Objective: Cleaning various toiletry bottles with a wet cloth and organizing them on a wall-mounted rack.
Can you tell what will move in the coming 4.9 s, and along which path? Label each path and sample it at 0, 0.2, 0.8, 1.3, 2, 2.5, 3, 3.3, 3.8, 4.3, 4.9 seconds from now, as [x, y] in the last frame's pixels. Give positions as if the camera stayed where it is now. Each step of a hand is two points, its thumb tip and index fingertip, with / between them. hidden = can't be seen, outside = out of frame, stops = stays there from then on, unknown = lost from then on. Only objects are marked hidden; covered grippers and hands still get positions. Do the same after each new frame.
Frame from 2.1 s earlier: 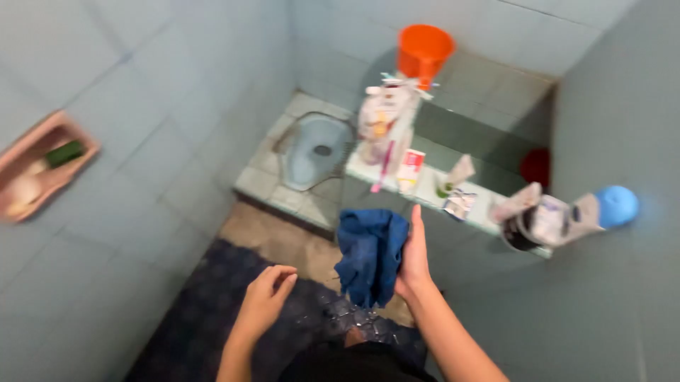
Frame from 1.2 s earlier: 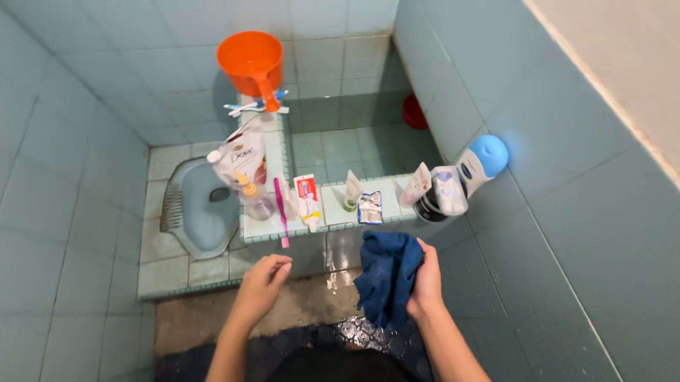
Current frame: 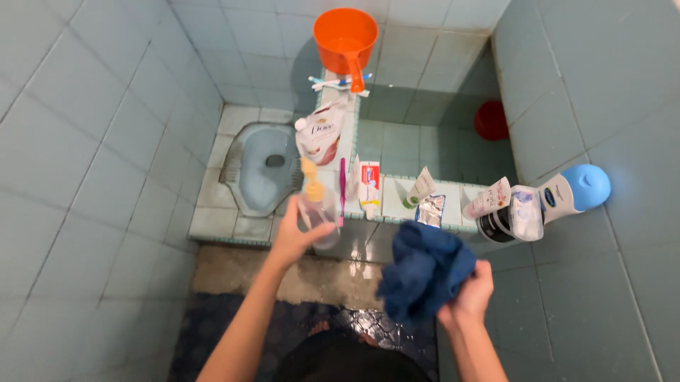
blue cloth: [425, 272] [409, 246] [473, 313] [502, 319] [535, 329] [494, 321] [492, 311] [488, 290] [489, 246] [469, 255] [454, 257]
clear pump bottle with yellow pump: [318, 210] [355, 250] [440, 312] [481, 308] [484, 350] [466, 292] [463, 325] [473, 301] [459, 264] [442, 242] [426, 248]
left hand: [329, 223]/[309, 196] [365, 268]/[351, 228] [434, 339]/[437, 283] [485, 329]/[471, 273] [470, 359]/[486, 325] [485, 317]/[450, 272] [474, 331]/[471, 275] [486, 341]/[454, 280] [453, 265]/[450, 241] [433, 242]/[429, 240] [431, 259]/[406, 226]
right hand: [472, 257]/[453, 258] [445, 231]/[424, 213] [477, 284]/[462, 271] [518, 297]/[505, 283] [545, 326]/[513, 303] [495, 293]/[484, 264] [486, 294]/[464, 267] [485, 259]/[474, 253] [486, 248]/[475, 231] [463, 268]/[473, 239] [448, 272]/[454, 252]

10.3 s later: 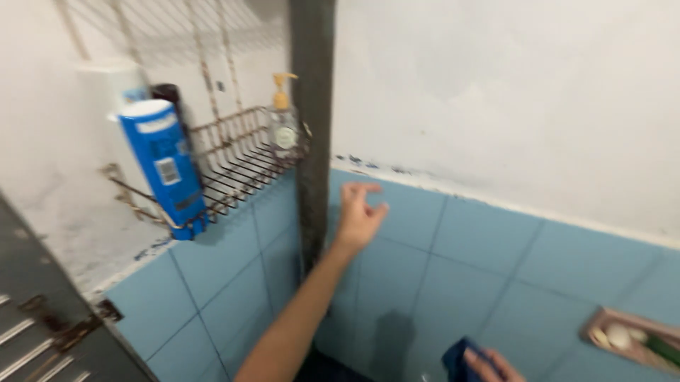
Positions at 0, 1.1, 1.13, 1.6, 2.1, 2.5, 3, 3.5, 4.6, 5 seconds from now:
left hand: [384, 207]/[374, 187] outside outside outside unknown

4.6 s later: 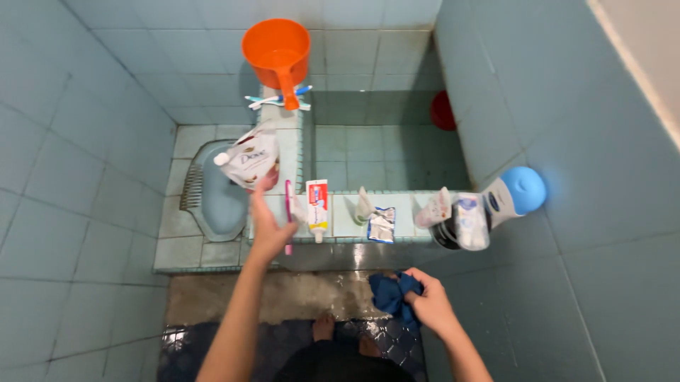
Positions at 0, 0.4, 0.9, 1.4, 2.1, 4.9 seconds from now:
blue cloth: [394, 295] [389, 299] [403, 294] [409, 278] [440, 311] hidden
white tube with pink lettering: [297, 208] [297, 206] [329, 192] [391, 284] [375, 325] hidden
orange water dipper: [276, 53] [276, 53] [276, 53] [276, 53] [276, 53] [371, 158]
left hand: [293, 218]/[259, 179] [299, 227]/[291, 185] [338, 215]/[318, 190] [371, 272]/[393, 255] [386, 322]/[383, 308] unknown
right hand: [404, 293]/[398, 282] [401, 299]/[391, 284] [424, 296]/[417, 270] [408, 290]/[409, 274] [445, 286]/[443, 264] [371, 169]/[377, 167]

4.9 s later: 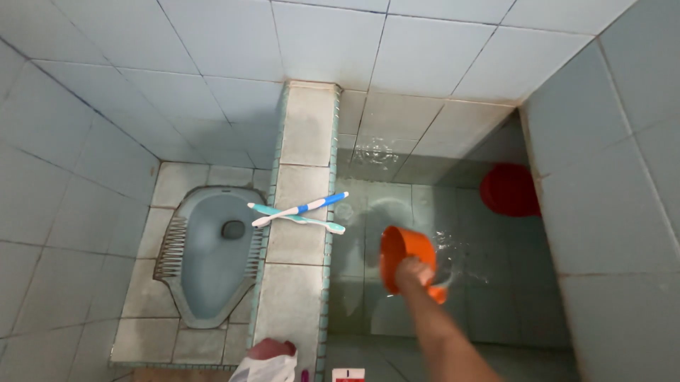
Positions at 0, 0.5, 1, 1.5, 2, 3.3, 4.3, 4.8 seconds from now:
orange water dipper: [407, 260] [408, 214] [505, 178] hidden hidden hidden outside [438, 213]
right hand: [404, 269]/[411, 263] [414, 228]/[406, 240] [525, 194]/[511, 200] outside outside outside [37, 283]/[61, 276] [440, 234]/[444, 236]

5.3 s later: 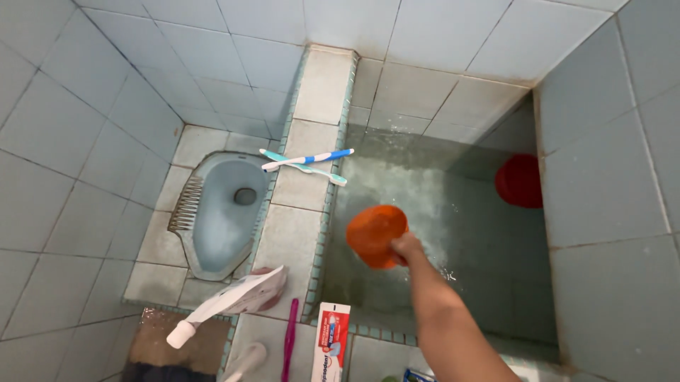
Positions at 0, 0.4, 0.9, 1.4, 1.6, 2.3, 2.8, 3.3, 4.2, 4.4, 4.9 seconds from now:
orange water dipper: [377, 236] [415, 158] [331, 155] outside outside outside outside outside [323, 104] [310, 111] [310, 111]
right hand: [393, 246]/[396, 248] [422, 185]/[424, 202] [356, 240]/[371, 251] outside outside outside outside outside/[5, 265] [327, 141]/[342, 139] [257, 127]/[263, 99] outside

